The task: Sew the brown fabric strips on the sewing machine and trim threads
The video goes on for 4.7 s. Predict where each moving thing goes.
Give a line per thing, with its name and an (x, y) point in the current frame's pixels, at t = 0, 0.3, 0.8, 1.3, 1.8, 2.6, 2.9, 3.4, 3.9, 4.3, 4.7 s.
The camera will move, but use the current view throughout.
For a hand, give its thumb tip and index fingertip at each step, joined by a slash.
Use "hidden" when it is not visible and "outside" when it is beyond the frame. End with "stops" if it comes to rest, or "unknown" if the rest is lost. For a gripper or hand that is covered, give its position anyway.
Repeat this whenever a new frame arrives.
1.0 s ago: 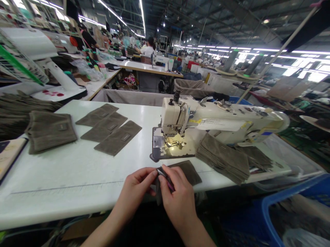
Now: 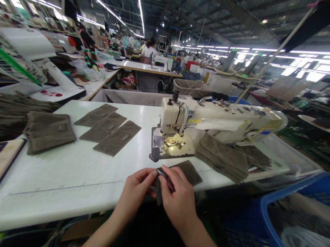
brown fabric piece with label: (178, 175) (178, 175) (178, 175) (178, 175) (178, 175) (166, 183) (179, 177) (161, 184) (124, 140) (146, 168) (148, 162)
purple thread snips: (167, 179) (167, 179) (168, 179) (168, 180) (168, 180) (176, 174) (169, 179) (177, 177) (185, 170) (191, 181) (178, 180)
left hand: (162, 171)/(162, 178) (162, 171)/(161, 177) (162, 175)/(161, 178) (161, 174)/(161, 178) (161, 174)/(161, 176) (162, 173)/(162, 179) (163, 177)/(165, 183) (158, 170)/(157, 175) (130, 164)/(134, 155) (166, 183)/(168, 178) (159, 190)/(168, 181)
right hand: (165, 177)/(162, 167) (165, 177)/(161, 166) (166, 176)/(163, 166) (166, 178)/(162, 168) (165, 178)/(161, 168) (173, 172)/(171, 162) (163, 177)/(161, 175) (169, 170)/(169, 187) (176, 165)/(164, 168) (184, 172)/(179, 177) (174, 178)/(174, 180)

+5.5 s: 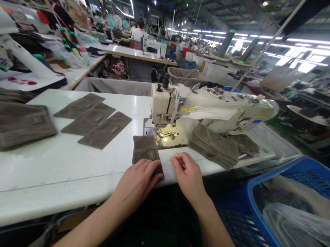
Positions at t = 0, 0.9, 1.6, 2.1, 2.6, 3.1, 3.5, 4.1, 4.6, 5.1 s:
brown fabric piece with label: (146, 152) (143, 157) (144, 156) (146, 161) stops
purple thread snips: (181, 163) (168, 168) (182, 165) (166, 166) (175, 161) (167, 166) (175, 162) (166, 163) (166, 165) (175, 157)
left hand: (160, 173)/(160, 167) (158, 164)/(160, 168) (158, 180)/(165, 170) (146, 158)/(147, 156) (146, 156)/(147, 156) (146, 157)/(146, 157) (145, 156)/(147, 155) (145, 155)/(148, 153) (149, 158)/(153, 156) (144, 155)/(148, 152)
right hand: (173, 159)/(173, 164) (166, 169)/(165, 168) (174, 162)/(177, 162) (159, 161)/(157, 160) (167, 156)/(164, 160) (159, 161)/(157, 161) (167, 156)/(167, 157) (162, 160)/(162, 154) (160, 160)/(158, 159) (171, 159)/(170, 152)

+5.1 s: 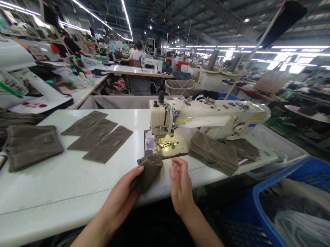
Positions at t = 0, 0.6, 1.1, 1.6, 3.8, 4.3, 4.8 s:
brown fabric piece with label: (149, 172) (149, 173) (149, 173) (148, 171) (145, 166) stops
purple thread snips: (175, 167) (167, 175) (167, 175) (176, 169) (194, 173) (194, 173) (195, 170)
right hand: (172, 169)/(170, 162) (161, 173)/(160, 167) (162, 173)/(160, 169) (170, 167)/(169, 162) (189, 165)/(193, 178) stops

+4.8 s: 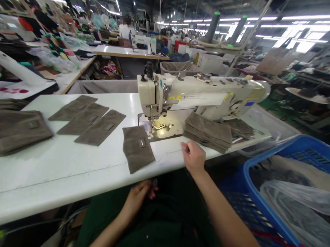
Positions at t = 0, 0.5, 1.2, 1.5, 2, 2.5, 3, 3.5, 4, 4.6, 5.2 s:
purple thread snips: (188, 149) (189, 200) (183, 191) (185, 189) (188, 200) (195, 194) (207, 186) (180, 200) (191, 195) (197, 191) (191, 198)
metal bobbin case: hidden (170, 190) (167, 187) (162, 183) (154, 185) (160, 194) (148, 182) (165, 193) (169, 190) stops
silver thread bobbin: hidden hidden hidden hidden (180, 192) (189, 180) (194, 178) (171, 191) (170, 189) (171, 189) (171, 194)
right hand: (182, 145)/(184, 154) (170, 202)/(174, 187) (172, 190)/(163, 187) (172, 190)/(166, 191) (176, 196)/(176, 179) (194, 179)/(181, 176) (189, 181)/(189, 173) (170, 197)/(166, 186) (173, 194)/(170, 187) (175, 191)/(176, 189) (172, 195)/(171, 192)

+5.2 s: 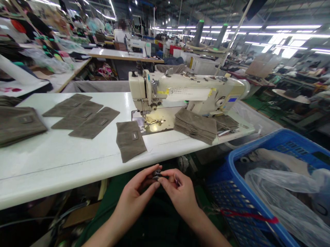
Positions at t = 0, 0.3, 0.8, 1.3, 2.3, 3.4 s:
purple thread snips: (177, 181) (177, 180) (178, 173) hidden hidden hidden
metal bobbin case: (156, 176) (153, 174) (158, 184) (147, 167) (158, 165) (155, 172)
silver thread bobbin: (159, 178) (159, 180) (159, 184) (148, 167) (159, 165) (156, 172)
left hand: (159, 183)/(159, 167) (156, 176)/(156, 168) (161, 181)/(160, 175) (152, 166)/(149, 163) (163, 164)/(160, 157) (158, 168)/(156, 164)
right hand: (160, 179)/(160, 178) (161, 177)/(161, 181) (162, 172)/(163, 176) (177, 163)/(169, 171) (172, 168)/(169, 159) (151, 180)/(152, 167)

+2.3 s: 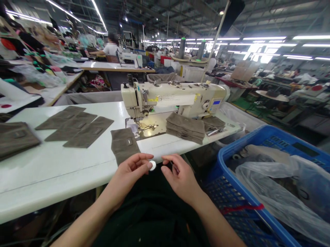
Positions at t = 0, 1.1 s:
metal bobbin case: (152, 165) (149, 173)
silver thread bobbin: (152, 165) (150, 173)
left hand: (155, 163)/(153, 158) (151, 168)/(150, 166)
right hand: (165, 167)/(161, 160) (146, 181)/(147, 168)

